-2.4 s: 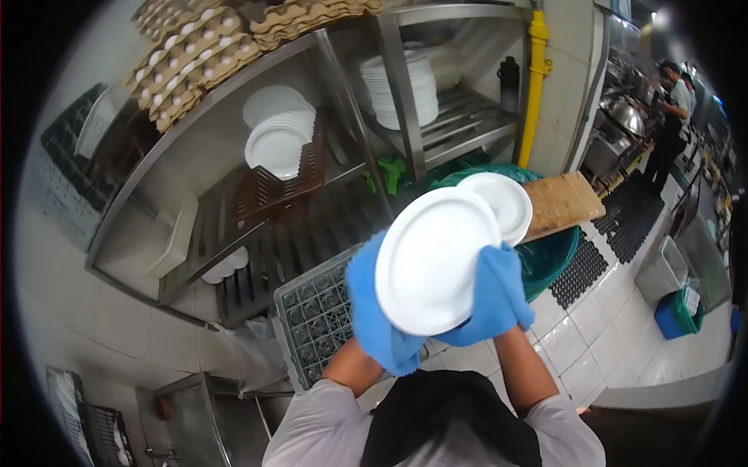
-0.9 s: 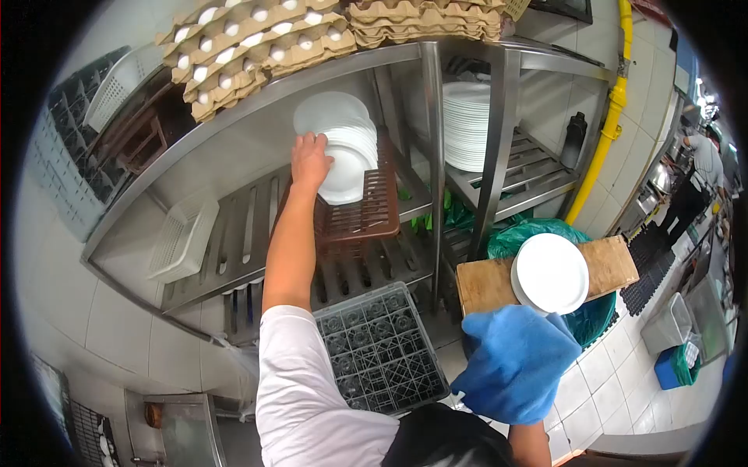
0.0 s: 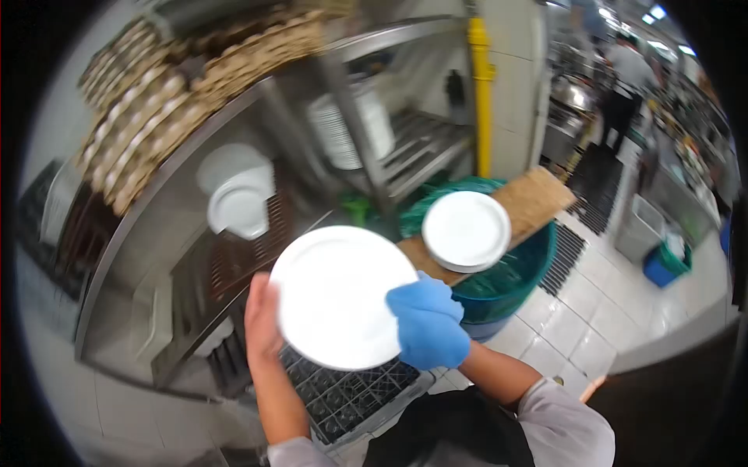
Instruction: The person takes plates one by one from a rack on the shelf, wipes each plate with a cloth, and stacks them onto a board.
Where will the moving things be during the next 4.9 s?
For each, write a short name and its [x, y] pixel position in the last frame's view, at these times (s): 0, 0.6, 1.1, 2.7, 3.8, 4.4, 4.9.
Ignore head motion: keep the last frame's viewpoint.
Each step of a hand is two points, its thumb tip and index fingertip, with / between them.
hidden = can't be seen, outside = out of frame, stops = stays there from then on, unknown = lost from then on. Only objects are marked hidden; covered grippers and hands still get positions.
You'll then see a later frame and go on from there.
blue cloth: [428, 325] [474, 345] [472, 309] [487, 304] [501, 319] [500, 318] [469, 322]
white plate: [342, 298] [479, 283] [514, 270] [430, 279] [452, 281] [448, 279] [454, 237]
left hand: [289, 286]/[286, 276] [371, 308]/[312, 278] [488, 295]/[470, 258] [393, 248]/[398, 225] [407, 317]/[404, 298] [401, 297]/[392, 282] [421, 238]/[423, 230]
right hand: [402, 317]/[400, 308] [487, 314]/[492, 305] [475, 342]/[472, 327] [470, 265]/[468, 251] [492, 280]/[490, 273] [482, 280]/[486, 258] [473, 332]/[482, 324]

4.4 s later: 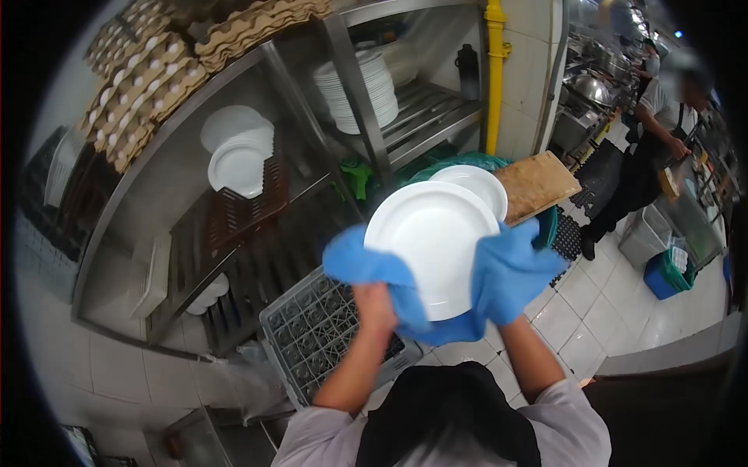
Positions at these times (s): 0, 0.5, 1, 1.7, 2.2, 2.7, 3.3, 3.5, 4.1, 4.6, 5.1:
blue cloth: [485, 298] [455, 299] [463, 276] [367, 277] [372, 277] [387, 275] [483, 345] [481, 348] [422, 330] [398, 342] [379, 349]
white plate: [431, 249] [449, 210] [460, 196] stops
white plate: [233, 123] [233, 123] [233, 123] [236, 122] [232, 117] [216, 138] [411, 272] [497, 251] [440, 299] [399, 289] [360, 279]
left hand: [385, 264]/[378, 247] [417, 207]/[419, 200] [392, 271]/[395, 249] [219, 120]/[211, 109] [205, 117]/[203, 113] [187, 152]/[191, 138] [396, 308]/[387, 292] [351, 341]/[349, 327] [434, 317]/[429, 280] [377, 318]/[394, 280] [332, 310]/[336, 294]
right hand: [469, 256]/[477, 234] [455, 309]/[466, 302] [468, 251]/[465, 229] [352, 256]/[368, 228] [359, 257]/[376, 233] [368, 261]/[384, 238] [442, 315]/[452, 294] [512, 306]/[522, 290] [445, 356]/[443, 331] [408, 318]/[406, 314] [397, 306]/[397, 302]

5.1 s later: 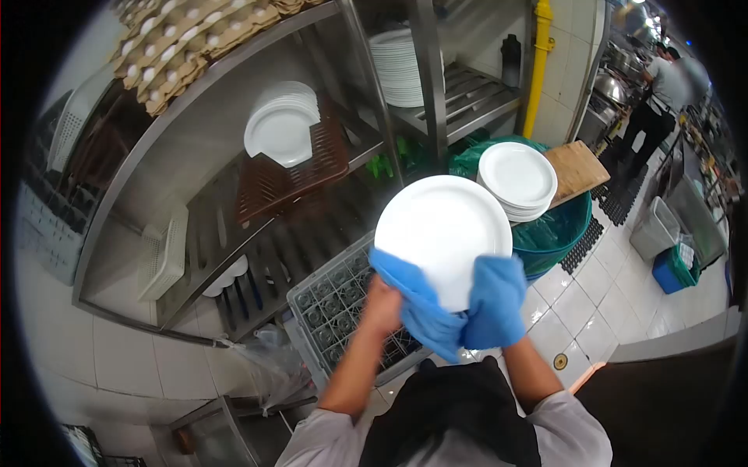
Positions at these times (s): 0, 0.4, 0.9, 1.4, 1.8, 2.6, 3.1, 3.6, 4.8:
blue cloth: [462, 315] [479, 314] [541, 272] [537, 288] [521, 267] [518, 259] [496, 243] [480, 251] [548, 278]
white plate: [443, 242] [447, 238] [478, 245] [520, 225] [511, 180] [521, 170] stops
white plate: [279, 137] [279, 137] [279, 137] [279, 137] [279, 137] [284, 134] [278, 130] [372, 189] [530, 220]
left hand: [408, 276]/[409, 260] [406, 260]/[410, 249] [450, 220]/[446, 182] [480, 233]/[481, 229] [476, 181]/[477, 186] [284, 120]/[275, 113] [260, 109]/[259, 102] [311, 170]/[299, 167] [483, 234]/[502, 194]
right hand: [482, 269]/[483, 265] [493, 256]/[495, 250] [523, 232]/[525, 232] [559, 245]/[565, 249] [549, 272]/[551, 275] [501, 238]/[502, 221] [492, 214]/[493, 192] [453, 238]/[461, 221] [526, 263]/[535, 238]

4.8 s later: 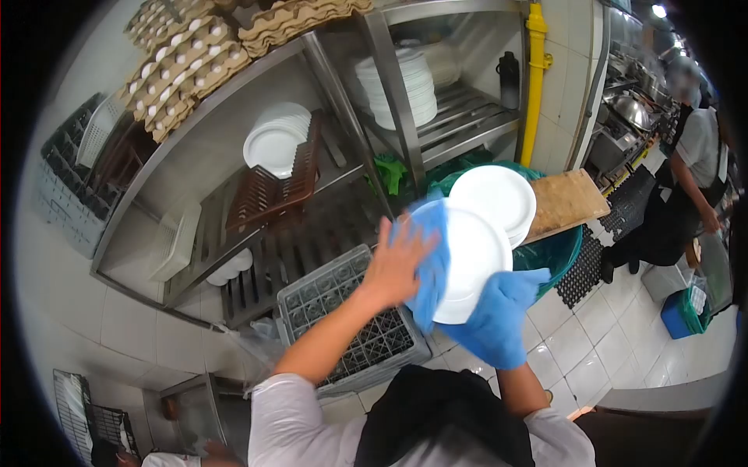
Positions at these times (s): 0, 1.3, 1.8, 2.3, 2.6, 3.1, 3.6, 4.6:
blue cloth: [482, 321] [484, 287] [479, 300] [470, 304] [483, 324] [457, 310] [508, 301] [421, 279]
white plate: [456, 260] [432, 228] [432, 233] [403, 272] [443, 261] [471, 223] [497, 193] [497, 193]
white plate: [272, 152] [272, 152] [272, 152] [272, 152] [272, 152] [272, 152] [272, 152] [263, 139]
left hand: [417, 267]/[439, 229] [387, 238]/[396, 230] [382, 254]/[395, 245] [384, 205]/[393, 192] [410, 263]/[423, 257] [437, 201]/[444, 205] [396, 276]/[411, 263] [245, 135]/[242, 131]
right hand: [460, 302]/[476, 278] [488, 253]/[486, 241] [477, 268]/[479, 245] [464, 258]/[469, 250] [500, 253]/[498, 258] [438, 305]/[452, 294] [505, 268]/[512, 237] [404, 256]/[404, 244]

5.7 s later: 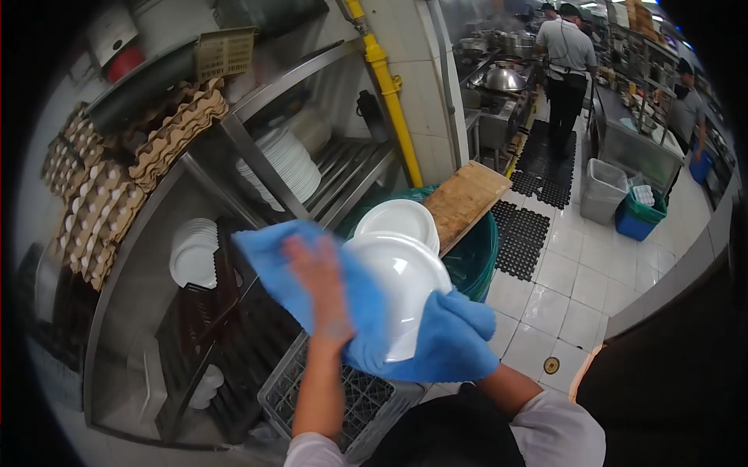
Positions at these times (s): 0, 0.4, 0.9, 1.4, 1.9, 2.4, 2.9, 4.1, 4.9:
blue cloth: [380, 344] [411, 312] [423, 335] [393, 327] [387, 329] [389, 345] [413, 348] [411, 329] [338, 347]
white plate: [392, 292] [380, 279] [398, 288] [377, 270] [337, 274] [352, 286] [363, 318] [390, 239] [389, 236]
left hand: [360, 286]/[330, 243] [427, 326]/[426, 269] [399, 344]/[389, 290] [339, 281]/[337, 269] [303, 305]/[303, 297] [331, 317]/[325, 309] [330, 324]/[332, 315] [354, 246]/[359, 257] [188, 260]/[181, 257]
right hand: [434, 303]/[427, 294] [437, 314]/[425, 295] [434, 316]/[429, 292] [410, 289]/[415, 277] [374, 298]/[379, 280] [392, 297]/[394, 289] [402, 292]/[396, 282] [412, 321]/[416, 317] [328, 332]/[326, 320]

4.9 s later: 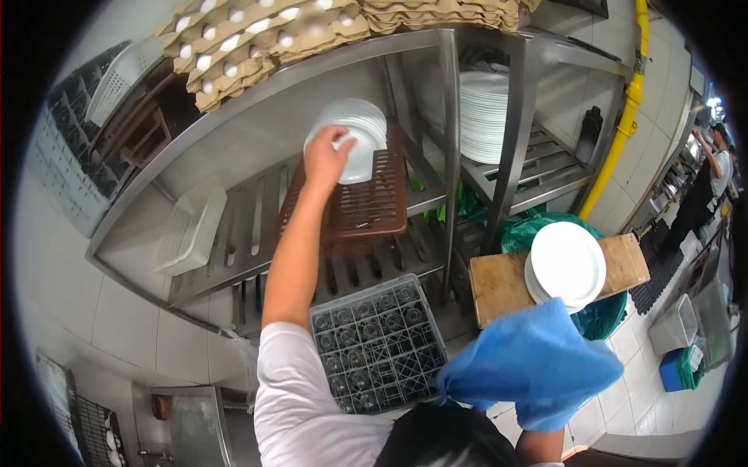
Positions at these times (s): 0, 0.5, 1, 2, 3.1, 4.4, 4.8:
blue cloth: [532, 364] [543, 367] [513, 355] [565, 375] [554, 379] [574, 387] [532, 421]
white plate: [346, 155] [350, 139] [454, 289] [554, 333] [577, 351] [553, 326] [515, 343]
left hand: [359, 143]/[350, 134] [329, 121]/[329, 111] [400, 248]/[386, 239] [555, 367]/[583, 336] [575, 327]/[575, 306] [508, 320]/[510, 307] [489, 365]/[502, 341]
right hand: [530, 344]/[535, 330] [545, 344]/[551, 328] [516, 323]/[519, 316] [568, 367]/[562, 360] [585, 364]/[586, 370] [607, 340]/[614, 316] [556, 354]/[559, 335]

